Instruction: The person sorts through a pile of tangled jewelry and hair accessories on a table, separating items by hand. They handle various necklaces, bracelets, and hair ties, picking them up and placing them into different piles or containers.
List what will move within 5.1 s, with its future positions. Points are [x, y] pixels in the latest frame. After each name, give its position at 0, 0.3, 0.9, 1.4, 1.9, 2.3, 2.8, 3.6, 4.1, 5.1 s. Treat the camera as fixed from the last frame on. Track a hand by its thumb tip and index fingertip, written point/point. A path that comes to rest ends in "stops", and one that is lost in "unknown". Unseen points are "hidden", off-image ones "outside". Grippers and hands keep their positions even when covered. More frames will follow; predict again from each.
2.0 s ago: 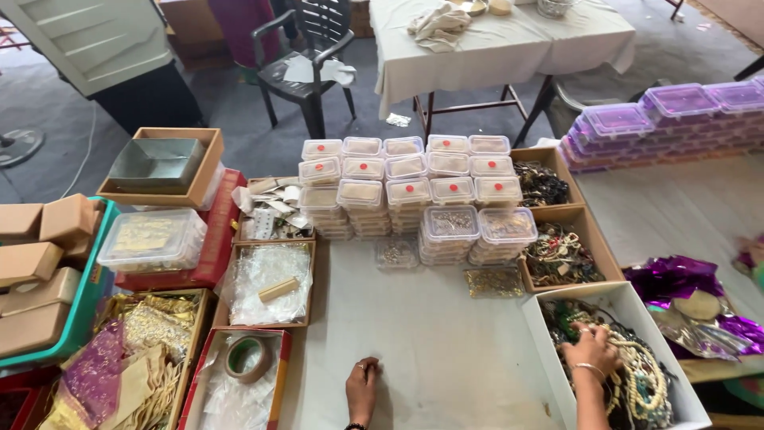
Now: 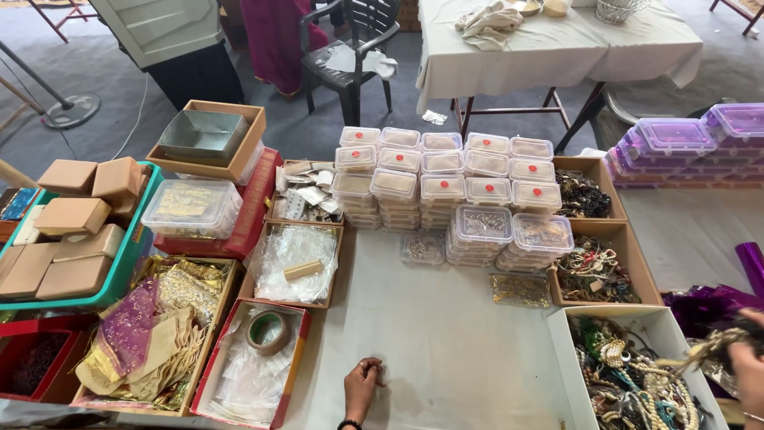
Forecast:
bunch of black beaded hair ties: hidden [720, 312] [463, 326] [482, 320] [488, 337] [451, 335] [451, 335] [451, 335] [451, 335] [510, 366]
brown braided band: hidden hidden [435, 324] [412, 333] [402, 344] [425, 302] [430, 306] [599, 309] [654, 319] hidden
small bunch of golden hair ties: hidden hidden [441, 352] [422, 357] [411, 379] [420, 343] [420, 343] [418, 320] [392, 328] [463, 366]
left hand: [373, 366]/[380, 362] [389, 348]/[391, 345] [420, 309]/[440, 306] [397, 322]/[410, 318] [398, 338]/[409, 340] [424, 311]/[430, 309] [409, 317]/[410, 313] [433, 333]/[424, 323] [435, 331]/[410, 308] [506, 379]/[510, 352]

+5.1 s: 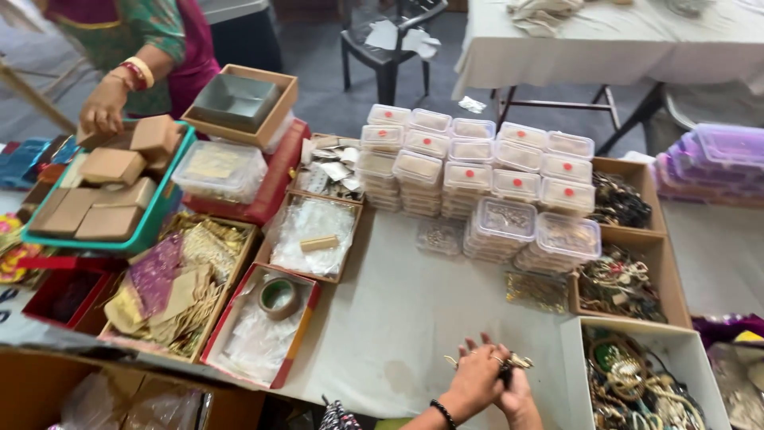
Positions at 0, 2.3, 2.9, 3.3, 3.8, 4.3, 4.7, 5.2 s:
bunch of black beaded hair ties: [506, 365] [626, 386] stops
tangled bunch of olive and brown cords: hidden [596, 260] [641, 235] [703, 215] [460, 309] [443, 322] [449, 328] [448, 329]
bunch of cream hair ties: hidden hidden [715, 194] outside [527, 273] [438, 310] [402, 296] [393, 299]
red hair ties: hidden hidden hidden outside [524, 269] [510, 330] stops
left hand: [498, 379]/[506, 353] [452, 352]/[453, 343] [424, 357]/[426, 348] [446, 332]/[452, 331] [426, 312]/[434, 313] [432, 310]/[435, 287] [380, 290]/[382, 271] [390, 299]/[390, 294]
right hand: [503, 345]/[483, 334] [603, 278]/[595, 261] [723, 190]/[721, 178] outside [516, 271]/[514, 262] [432, 335]/[427, 299] [479, 320]/[479, 314] [498, 350]/[500, 331]

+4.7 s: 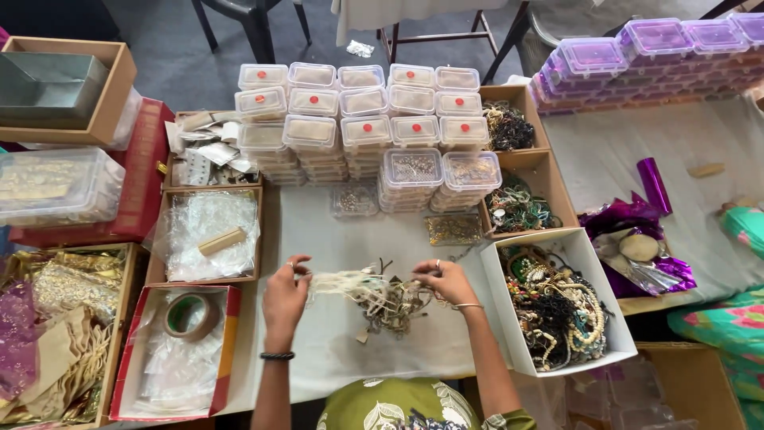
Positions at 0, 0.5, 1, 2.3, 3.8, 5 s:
bunch of cream hair ties: [338, 283] [332, 284] [376, 243] [557, 123] [510, 133] [510, 133]
small bunch of pale beaded hair ties: hidden hidden hidden [347, 253] [377, 276] [403, 249]
left hand: [314, 281]/[313, 260] [329, 284]/[328, 278] [368, 239]/[367, 224] [350, 254]/[354, 254] [370, 257]/[383, 251] [345, 254]/[348, 246]
right hand: [420, 284]/[418, 278] [441, 307]/[440, 289] [368, 264]/[364, 231] [546, 177]/[561, 140] [379, 263]/[368, 253] [407, 234]/[399, 228]

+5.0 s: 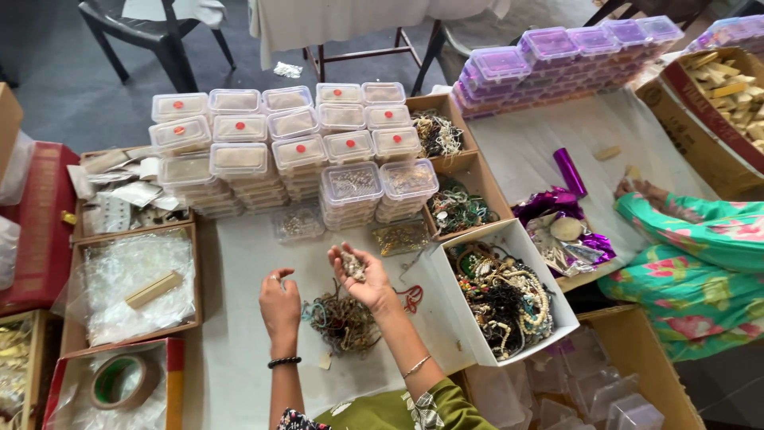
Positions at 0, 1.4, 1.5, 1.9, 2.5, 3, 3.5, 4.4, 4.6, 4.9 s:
turquoise hair tie: [307, 311] [309, 299] [301, 302] [317, 306] [324, 314] [325, 301] [322, 282] [318, 254] stops
pale green elastic cord: hidden hidden hidden hidden hidden hidden hidden [311, 306] [307, 294] [365, 284]
left hand: [292, 281]/[295, 272] [277, 281]/[285, 270] [263, 284]/[272, 275] [265, 283]/[285, 267] [294, 287]/[311, 273] [307, 281]/[320, 277] [328, 261]/[322, 243] [293, 286]/[307, 299] [291, 280]/[315, 284] [343, 302]/[352, 309]
right hand: [354, 250]/[345, 244] [341, 296]/[338, 289] [342, 292]/[339, 286] [337, 289]/[334, 285] [335, 291]/[323, 277] [335, 287]/[318, 275] [384, 273]/[377, 262] [313, 305]/[315, 306] [313, 297]/[313, 296] [387, 236]/[388, 236]

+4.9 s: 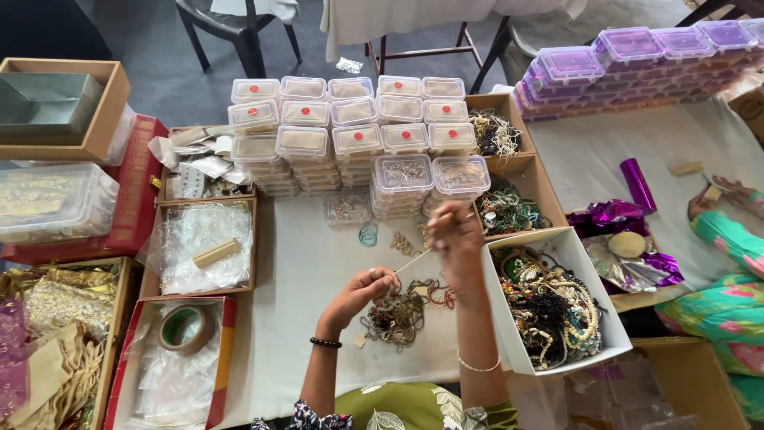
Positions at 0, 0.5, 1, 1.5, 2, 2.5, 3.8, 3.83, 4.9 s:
pale green elastic cord: [412, 262] [442, 268] [415, 268] [349, 263] [350, 261] [353, 264] [364, 261] [364, 261] [347, 247]
left hand: [388, 278]/[396, 286] [342, 293]/[347, 293] [309, 270]/[330, 258] [339, 265]/[343, 262] [345, 267]/[348, 266] [354, 270]/[349, 259] [326, 255]/[348, 234] [335, 256]/[353, 235] [301, 257]/[324, 234]
right hand: [438, 217]/[439, 217] [565, 225]/[566, 227] [500, 223]/[500, 221] [362, 267]/[361, 258] [359, 263]/[357, 257] [360, 258]/[363, 260] [375, 255]/[380, 254] [371, 260]/[379, 257] [382, 241]/[387, 230]

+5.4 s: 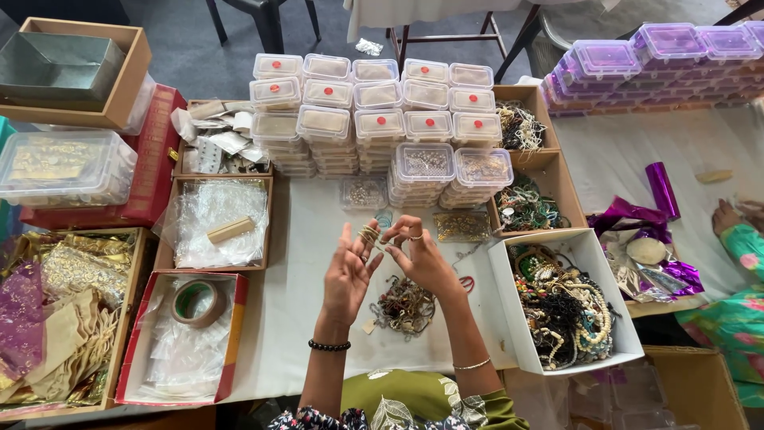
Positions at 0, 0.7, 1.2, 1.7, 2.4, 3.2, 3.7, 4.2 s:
pale green elastic cord: [370, 235] [364, 261] [372, 262] [373, 270] [378, 260] [375, 256] [380, 264] [389, 244]
left hand: [340, 241]/[347, 221] [379, 270]/[365, 239] [374, 271]/[355, 229] [373, 276]/[367, 230] [373, 266]/[361, 232] [376, 258]/[362, 244] [375, 270]/[360, 260] [388, 305]/[385, 291]
right hand: [388, 247]/[402, 222] [379, 260]/[378, 239] [378, 270]/[375, 238] [379, 278]/[369, 241] [376, 268]/[380, 262] [380, 261]/[386, 250] [381, 266]/[379, 260] [389, 256]/[384, 248]

